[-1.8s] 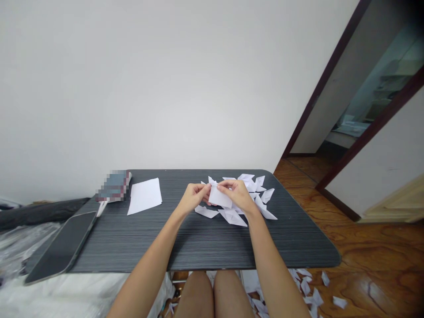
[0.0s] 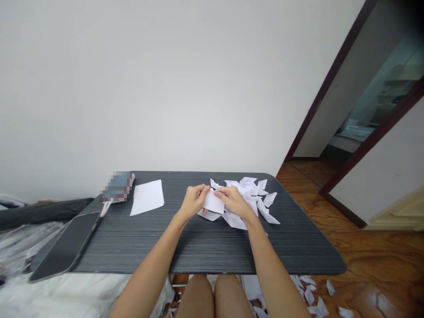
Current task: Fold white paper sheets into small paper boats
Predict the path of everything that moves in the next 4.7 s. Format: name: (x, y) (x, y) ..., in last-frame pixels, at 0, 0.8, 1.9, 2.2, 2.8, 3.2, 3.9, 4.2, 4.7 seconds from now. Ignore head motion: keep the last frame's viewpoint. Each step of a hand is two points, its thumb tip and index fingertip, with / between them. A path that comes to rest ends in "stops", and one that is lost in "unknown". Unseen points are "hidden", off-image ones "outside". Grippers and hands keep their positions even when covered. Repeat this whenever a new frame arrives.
folded white paper sheet: (214, 201) (218, 188) (220, 186) (221, 186) (222, 188) (222, 190) (218, 188) (218, 196) (220, 199)
left hand: (211, 188)/(209, 200) (209, 189)/(212, 183) (210, 189)/(213, 185) (212, 191)/(215, 186) (215, 190)/(213, 187) (216, 190)/(217, 189) (207, 189)/(211, 190) (210, 189)/(210, 198) (211, 189)/(214, 192)
right hand: (215, 193)/(214, 202) (226, 179)/(225, 190) (220, 184)/(225, 187) (223, 183)/(227, 187) (222, 183)/(227, 188) (220, 186)/(221, 179) (225, 186)/(218, 186) (218, 192)/(213, 188) (220, 194)/(213, 192)

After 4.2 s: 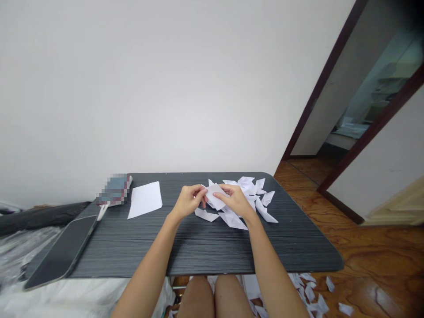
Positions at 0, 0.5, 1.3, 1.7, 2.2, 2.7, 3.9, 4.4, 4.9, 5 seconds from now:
folded white paper sheet: (215, 196) (217, 199) (215, 198) (215, 199) (207, 207) (196, 231) (200, 242) (199, 243) (201, 240) (201, 240)
left hand: (207, 190)/(207, 199) (207, 190)/(211, 193) (210, 193)/(213, 193) (210, 192)/(213, 193) (199, 200)/(204, 197) (196, 218)/(195, 217) (198, 254)/(201, 248) (191, 238)/(191, 244) (189, 235)/(191, 233) (188, 235)/(191, 232)
right hand: (215, 193)/(210, 189) (217, 195)/(210, 193) (215, 190)/(209, 190) (215, 191)/(211, 192) (209, 202)/(207, 199) (197, 225)/(203, 224) (205, 244)/(201, 248) (210, 238)/(208, 245) (212, 237)/(208, 234) (215, 237)/(206, 230)

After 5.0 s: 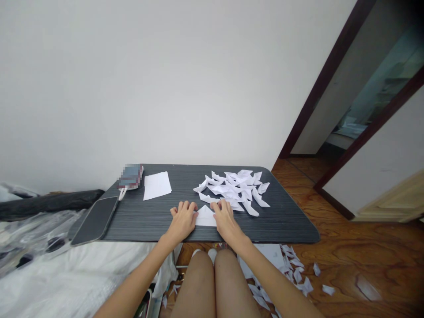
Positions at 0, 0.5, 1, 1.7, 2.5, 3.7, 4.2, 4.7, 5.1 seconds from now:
folded white paper sheet: (206, 216) (204, 216) (205, 226) (204, 235) (204, 220) (205, 213) (206, 214) (203, 206) (204, 206)
left hand: (195, 213)/(197, 211) (194, 213)/(196, 212) (200, 217)/(201, 212) (202, 224)/(200, 220) (197, 218)/(198, 220) (195, 215)/(196, 212) (193, 215)/(196, 213) (195, 210)/(193, 204) (198, 205)/(202, 212)
right hand: (217, 215)/(210, 210) (220, 227)/(211, 216) (207, 220)/(208, 214) (204, 234)/(208, 225) (212, 219)/(210, 220) (215, 214)/(215, 211) (222, 220)/(218, 217) (215, 210)/(213, 208) (215, 212)/(213, 211)

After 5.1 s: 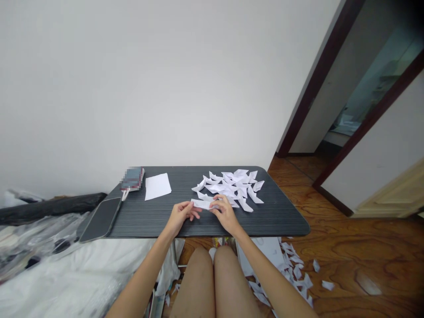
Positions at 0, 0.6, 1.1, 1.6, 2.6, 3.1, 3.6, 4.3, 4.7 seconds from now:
folded white paper sheet: (201, 204) (204, 210) (205, 213) (207, 214) (204, 210) (204, 212) (207, 209) (206, 202) (207, 192)
left hand: (195, 203)/(199, 209) (196, 208)/(198, 211) (197, 209)/(198, 214) (198, 210)/(200, 210) (195, 214)/(196, 217) (198, 221)/(195, 217) (205, 213)/(200, 215) (201, 208)/(201, 211) (205, 192)/(207, 188)
right hand: (211, 209)/(209, 208) (217, 209)/(211, 207) (217, 211)/(213, 209) (216, 209)/(213, 209) (216, 212)/(211, 217) (211, 224)/(211, 219) (215, 215)/(211, 215) (203, 205)/(201, 206) (208, 190)/(205, 193)

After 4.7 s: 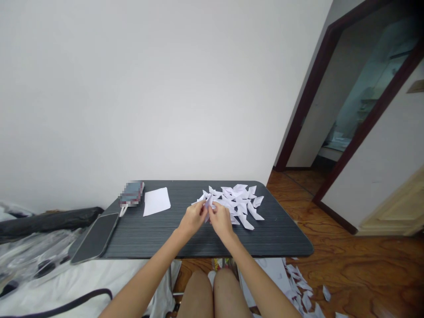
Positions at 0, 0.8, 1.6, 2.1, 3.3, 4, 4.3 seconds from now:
folded white paper sheet: (208, 208) (210, 188) (205, 199) (204, 201) (198, 229) stops
left hand: (206, 208)/(208, 203) (208, 185)/(207, 186) (206, 192)/(206, 197) (208, 202)/(207, 201) (195, 234)/(198, 227) (195, 233)/(199, 234) (194, 227)/(195, 231)
right hand: (209, 206)/(206, 208) (213, 188)/(207, 185) (205, 198)/(204, 200) (205, 200)/(207, 204) (204, 227)/(201, 217) (205, 233)/(202, 235) (206, 225)/(204, 231)

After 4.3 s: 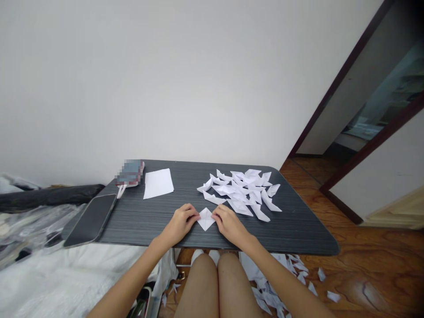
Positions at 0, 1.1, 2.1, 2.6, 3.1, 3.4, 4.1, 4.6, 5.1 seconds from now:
folded white paper sheet: (206, 219) (204, 218) (206, 213) (209, 223) (209, 219) (207, 219) (209, 221) (206, 216) (208, 209)
left hand: (200, 215)/(201, 220) (194, 215)/(198, 211) (200, 211)/(200, 213) (205, 230)/(207, 231) (203, 220)/(202, 221) (199, 220)/(198, 218) (210, 225)/(209, 221) (209, 219)/(209, 214) (207, 214)/(212, 206)
right hand: (214, 214)/(211, 220) (215, 215)/(214, 211) (210, 212)/(214, 216) (216, 231)/(212, 233) (213, 221)/(214, 223) (212, 221)/(216, 220) (219, 218)/(218, 222) (207, 213)/(203, 222) (212, 212)/(206, 209)

